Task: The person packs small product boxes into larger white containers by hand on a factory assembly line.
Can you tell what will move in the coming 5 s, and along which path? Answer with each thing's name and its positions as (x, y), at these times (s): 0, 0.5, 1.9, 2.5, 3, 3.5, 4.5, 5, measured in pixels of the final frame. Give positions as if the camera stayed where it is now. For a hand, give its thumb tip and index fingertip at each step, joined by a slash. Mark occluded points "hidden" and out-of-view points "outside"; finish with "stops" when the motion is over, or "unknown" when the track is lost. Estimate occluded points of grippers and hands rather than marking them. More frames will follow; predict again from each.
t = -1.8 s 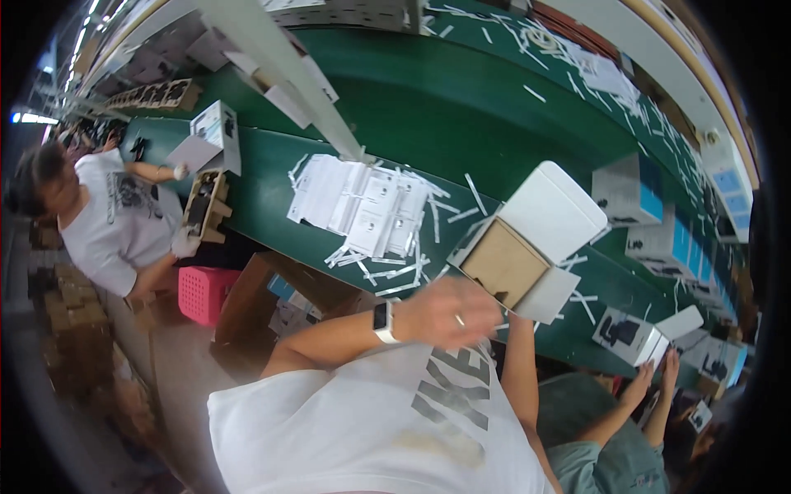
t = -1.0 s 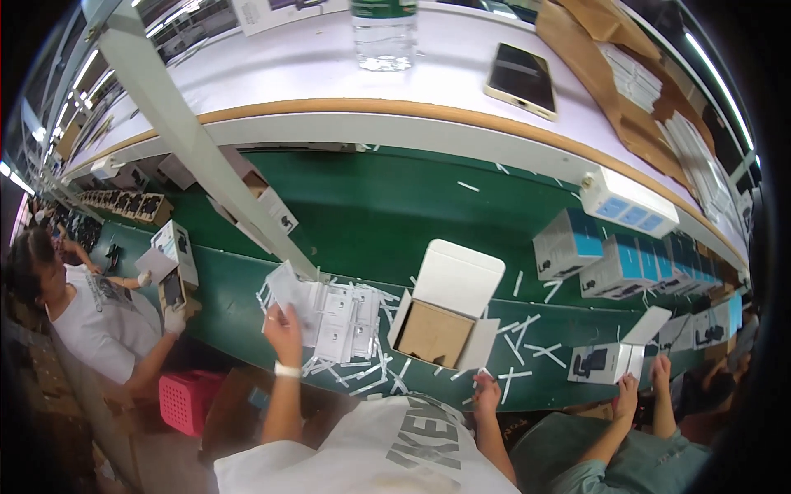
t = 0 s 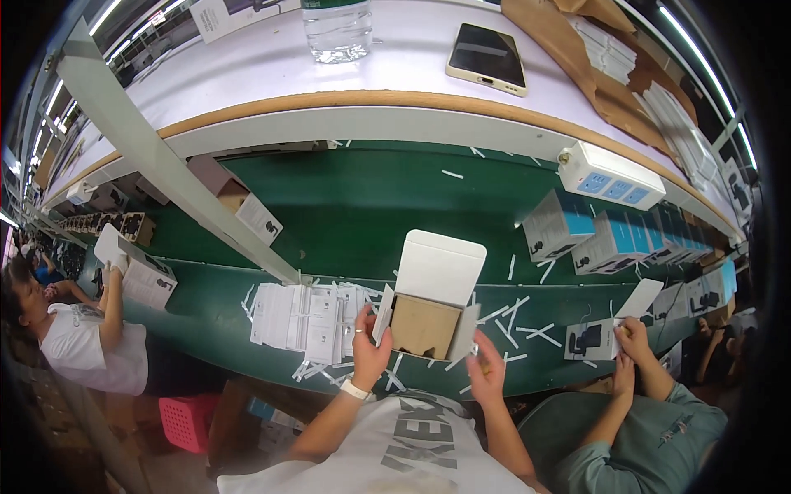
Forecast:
white product box with blue lid: (426, 324) (412, 312) (422, 325) (420, 323) (402, 321) (401, 332) (400, 348) (404, 358)
small yellow hand tool: (486, 368) (438, 351) (479, 314) (450, 327) (405, 284) (420, 339) (444, 387) (454, 407)
left hand: (388, 330)/(376, 307) (383, 321)/(372, 312) (429, 358)/(440, 330) (427, 356)/(432, 331) (399, 357)/(407, 334) (398, 365)/(397, 335) (405, 373)/(384, 334) (405, 392)/(404, 365)
right hand: (461, 356)/(468, 334) (425, 354)/(429, 326) (468, 309)/(473, 306) (434, 325)/(442, 318) (401, 275)/(413, 264) (406, 346)/(409, 341) (485, 349)/(526, 310) (447, 404)/(453, 388)

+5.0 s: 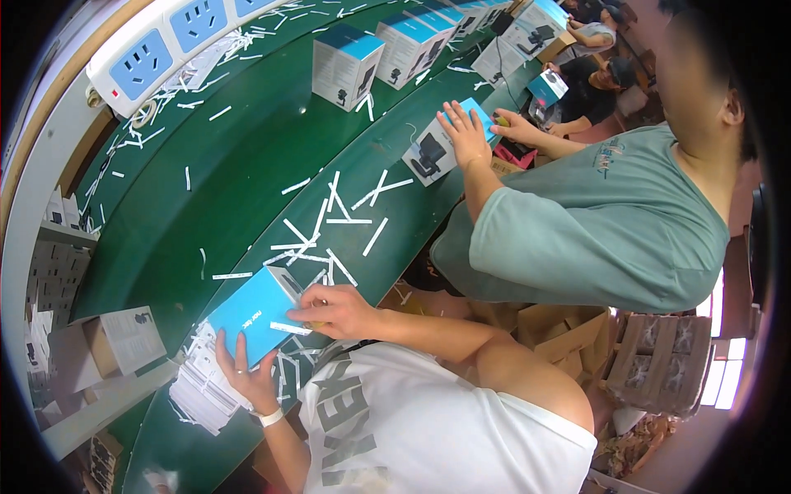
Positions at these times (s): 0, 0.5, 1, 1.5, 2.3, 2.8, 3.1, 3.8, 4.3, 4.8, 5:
white product box with blue lid: (257, 316) (246, 303) (238, 283) (235, 283) (253, 280) (277, 95) (253, 87) stops
white product box with blue lid: (116, 345) (116, 345) (116, 345) (116, 345) (116, 345) (126, 302) (158, 271) (236, 255) (212, 273) stops
white instruction leaflet: hidden hidden hidden hidden hidden hidden hidden hidden (169, 397) (140, 408) (179, 367)
small yellow hand tool: (316, 325) (296, 278) (282, 239) (250, 273) (290, 261) hidden hidden hidden hidden hidden hidden
left hand: (276, 350)/(241, 334) (259, 335)/(220, 309) (248, 302)/(206, 270) (246, 312)/(213, 268) (257, 326)/(230, 268) (121, 301)/(98, 297) (170, 289)/(157, 272) (220, 345)/(214, 341) (170, 402)/(160, 404) (145, 408)/(141, 408) (184, 354)/(165, 353)
right hand: (311, 327)/(290, 315) (296, 320)/(272, 315) (263, 258)/(259, 244) (252, 301)/(212, 255) (290, 297)/(245, 239) (285, 90)/(297, 79) (323, 232)/(337, 227) (292, 252)/(295, 258) (289, 293)/(292, 294) (303, 278)/(304, 279) (302, 281)/(304, 281)

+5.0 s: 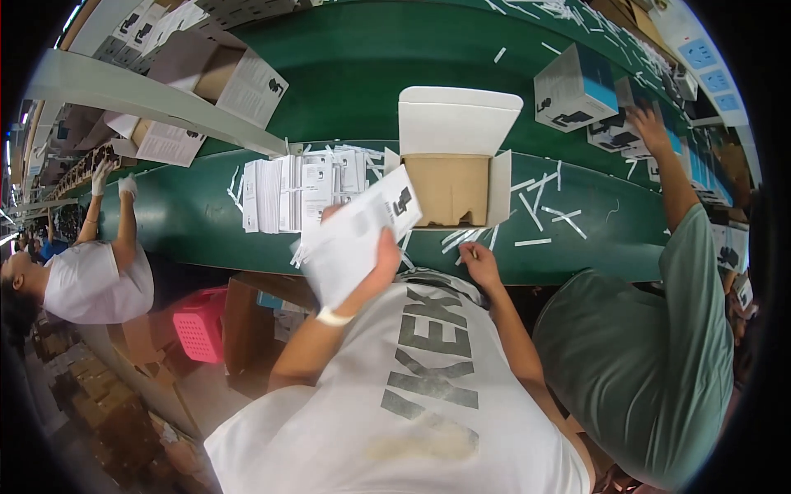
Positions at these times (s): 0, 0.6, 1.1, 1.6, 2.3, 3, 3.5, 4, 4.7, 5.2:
white product box with blue lid: (447, 188) (443, 186) (448, 190) (453, 189) (453, 194) (454, 196) (462, 200) (452, 216) (434, 209) (430, 212)
white instruction leaflet: (361, 235) (393, 186) (400, 178) hidden hidden hidden hidden hidden hidden hidden
small yellow hand tool: hidden hidden hidden hidden (530, 189) (523, 213) (542, 210) (557, 207) (477, 256) (522, 263)
left hand: (379, 231)/(362, 212) (422, 205)/(405, 183) (429, 203)/(414, 178) (454, 230)/(471, 204) (456, 234)/(475, 208) (458, 237)/(475, 211) (463, 257)/(467, 249) (468, 275)/(495, 259) (448, 263)/(442, 242) (450, 259)/(448, 220)
right hand: (461, 248)/(460, 247) (472, 199)/(485, 185) (475, 204)/(485, 196) (503, 225)/(505, 197) (519, 178)/(524, 176) (504, 204)/(514, 200) (435, 200)/(447, 193) (577, 151)/(546, 164) (465, 268)/(476, 254) (506, 266)/(527, 227)

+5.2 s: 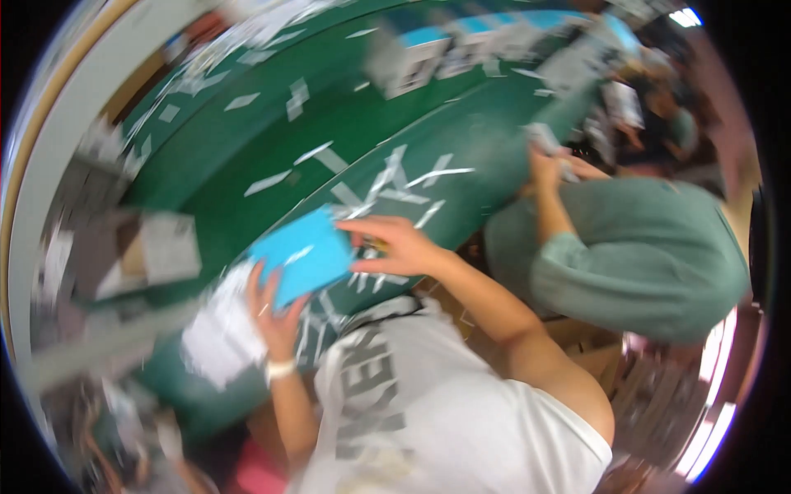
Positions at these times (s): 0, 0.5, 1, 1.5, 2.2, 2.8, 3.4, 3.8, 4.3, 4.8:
white product box with blue lid: (303, 256) (310, 254) (302, 273) (307, 268) (321, 261) (282, 173) (355, 43) stops
white product box with blue lid: (154, 251) (154, 251) (154, 251) (154, 251) (154, 251) (154, 251) (171, 221) (337, 247) (301, 225) (310, 235)
small yellow hand tool: (374, 246) (375, 268) (364, 280) (354, 291) hidden hidden hidden hidden (352, 262) (350, 267)
left hand: (315, 291)/(282, 265) (307, 304)/(281, 269) (322, 323)/(331, 286) (332, 309)/(319, 278) (332, 303)/(333, 273) (228, 210)/(222, 177) (187, 204)/(171, 194) (329, 284)/(329, 275) (181, 365)/(168, 368) (173, 376)/(161, 387)
right hand: (364, 260)/(352, 214) (355, 277)/(338, 262) (372, 301)/(347, 292) (350, 309)/(327, 268) (378, 287)/(353, 229) (314, 179)/(304, 123) (415, 121)/(408, 129) (391, 227)/(382, 231) (326, 241)/(325, 246) (363, 272)/(356, 276)

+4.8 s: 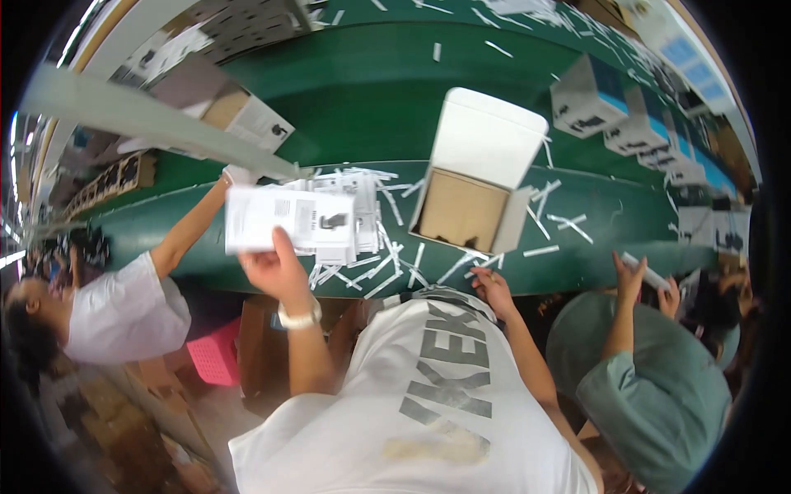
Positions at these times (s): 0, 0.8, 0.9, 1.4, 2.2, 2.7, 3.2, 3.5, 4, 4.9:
white product box with blue lid: (463, 210) (461, 216) (460, 214) (464, 217) (470, 210) (460, 234) (471, 260) (467, 254) (469, 239) (470, 227)
small yellow hand tool: (486, 263) (502, 276) (513, 249) (534, 229) (492, 194) (523, 236) (500, 296) (508, 297) (521, 299) (504, 293)
left hand: (279, 227)/(253, 227) (468, 259)/(485, 228) (469, 257)/(489, 231) (474, 254)/(494, 232) (478, 254)/(493, 234) (470, 290)/(485, 259) (476, 315)/(464, 282) (475, 306)/(459, 251) (464, 276)/(473, 252) (462, 266)/(491, 234)
right hand: (478, 271)/(470, 269) (492, 267)/(494, 240) (507, 246)/(509, 233) (522, 219)/(530, 217) (491, 181)/(502, 177) (508, 245)/(512, 239) (484, 312)/(496, 300) (551, 250)/(577, 222) (510, 294)/(524, 273) (503, 287)/(506, 261)

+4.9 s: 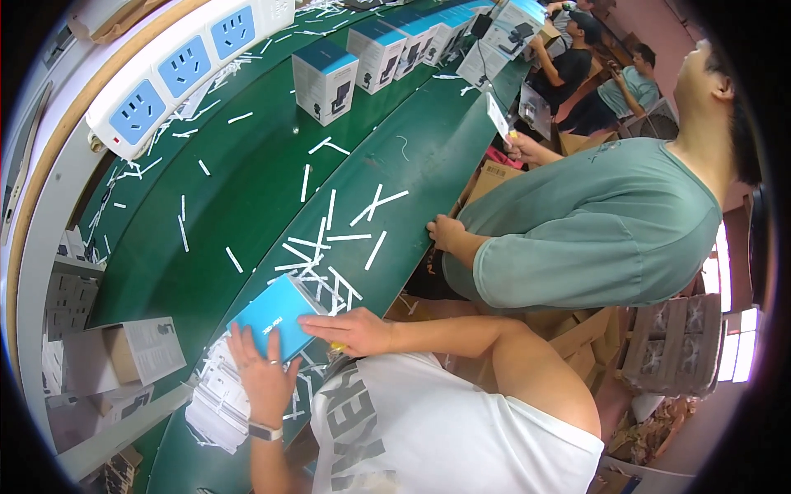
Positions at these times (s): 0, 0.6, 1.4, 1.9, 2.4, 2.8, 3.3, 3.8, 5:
white product box with blue lid: (277, 321) (270, 313) (223, 346) (199, 181) (187, 207) stops
white product box with blue lid: (140, 353) (140, 353) (140, 353) (105, 386) (245, 324) (267, 300) (248, 346) (259, 343) (222, 373)
white instruction leaflet: hidden hidden hidden hidden hidden (176, 468) (165, 451) (187, 420) hidden
small yellow hand tool: (337, 347) (300, 310) (258, 323) hidden hidden hidden hidden hidden (258, 340)
left hand: (291, 362)/(272, 327) (295, 340)/(268, 312) (244, 368)/(220, 332) (113, 372)/(107, 369) (254, 377)/(244, 362) (162, 437)/(156, 433) (174, 450)/(175, 452) (219, 420)/(195, 425) (260, 379)/(240, 362)
right hand: (336, 340)/(306, 330) (304, 336)/(276, 300) (265, 349)/(224, 314) (196, 180)/(208, 143) (391, 263)/(382, 254) (387, 274)/(386, 258) (292, 345)/(295, 353) (304, 336)/(303, 339) (251, 345)/(248, 338)

